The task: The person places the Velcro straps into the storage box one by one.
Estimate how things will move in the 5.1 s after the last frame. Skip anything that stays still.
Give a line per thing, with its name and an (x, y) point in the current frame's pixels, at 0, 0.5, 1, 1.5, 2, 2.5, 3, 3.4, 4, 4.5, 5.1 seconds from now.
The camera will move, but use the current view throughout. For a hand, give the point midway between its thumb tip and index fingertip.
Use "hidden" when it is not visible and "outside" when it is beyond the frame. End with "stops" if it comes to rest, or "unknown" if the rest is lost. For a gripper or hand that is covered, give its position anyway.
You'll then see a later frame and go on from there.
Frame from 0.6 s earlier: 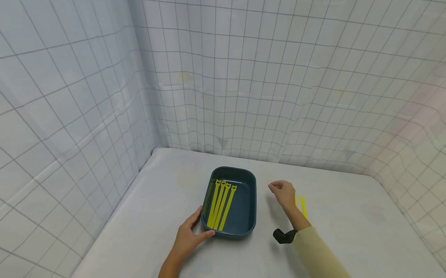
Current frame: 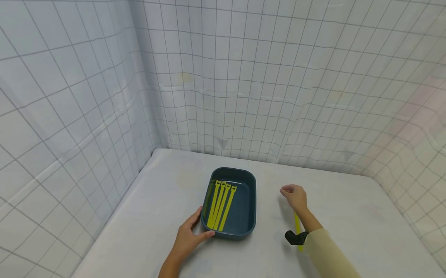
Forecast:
right hand: (275, 189) (286, 192) (290, 193) (290, 196) stops

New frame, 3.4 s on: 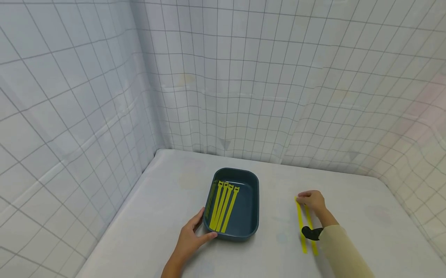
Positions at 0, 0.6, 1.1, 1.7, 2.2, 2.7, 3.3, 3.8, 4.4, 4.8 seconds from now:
yellow Velcro strap: (301, 223) (301, 223) (303, 227) (303, 228) (301, 226) (302, 226) (307, 226) (316, 230) (326, 228) (323, 224)
right hand: (291, 198) (290, 200) (291, 200) (291, 198) (293, 197) (295, 195) (298, 192) (304, 190) (313, 189) (311, 189)

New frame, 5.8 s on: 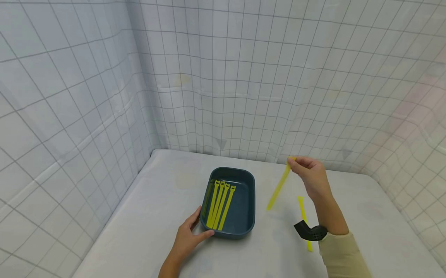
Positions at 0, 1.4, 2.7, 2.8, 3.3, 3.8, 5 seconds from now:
yellow Velcro strap: (280, 184) (242, 200) (235, 207) (234, 207) (235, 207) (235, 207) (237, 210)
right hand: (281, 162) (239, 175) (231, 182) (231, 182) (230, 183) (229, 183) (227, 186)

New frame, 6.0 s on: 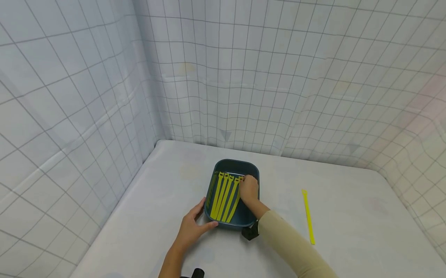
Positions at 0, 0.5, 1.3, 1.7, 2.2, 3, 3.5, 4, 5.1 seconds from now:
right hand: (234, 180) (234, 177) (234, 176) (245, 174) (261, 173) (278, 180) (287, 181) (296, 183) (299, 189)

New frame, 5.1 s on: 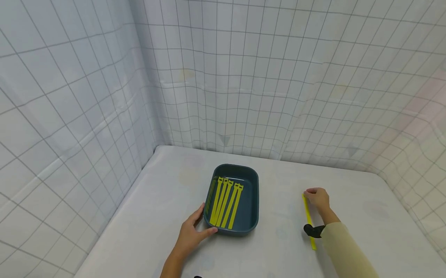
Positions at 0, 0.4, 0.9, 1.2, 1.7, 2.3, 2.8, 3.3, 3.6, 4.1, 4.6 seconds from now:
right hand: (299, 193) (298, 194) (298, 196) (299, 198) (297, 197) (298, 197) (299, 196) (303, 197) (304, 196) (307, 193) (310, 191)

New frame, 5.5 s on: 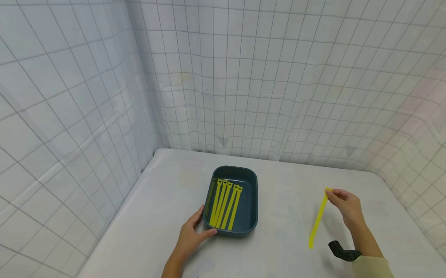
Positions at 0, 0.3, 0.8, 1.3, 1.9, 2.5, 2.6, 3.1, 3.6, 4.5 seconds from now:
yellow Velcro strap: (318, 218) (320, 218) (322, 214) (312, 199) (286, 182) (265, 190) (262, 192) (252, 202) (249, 205) (246, 204)
right hand: (319, 192) (323, 192) (325, 191) (318, 177) (294, 163) (270, 168) (267, 169) (252, 178) (246, 182) (242, 181)

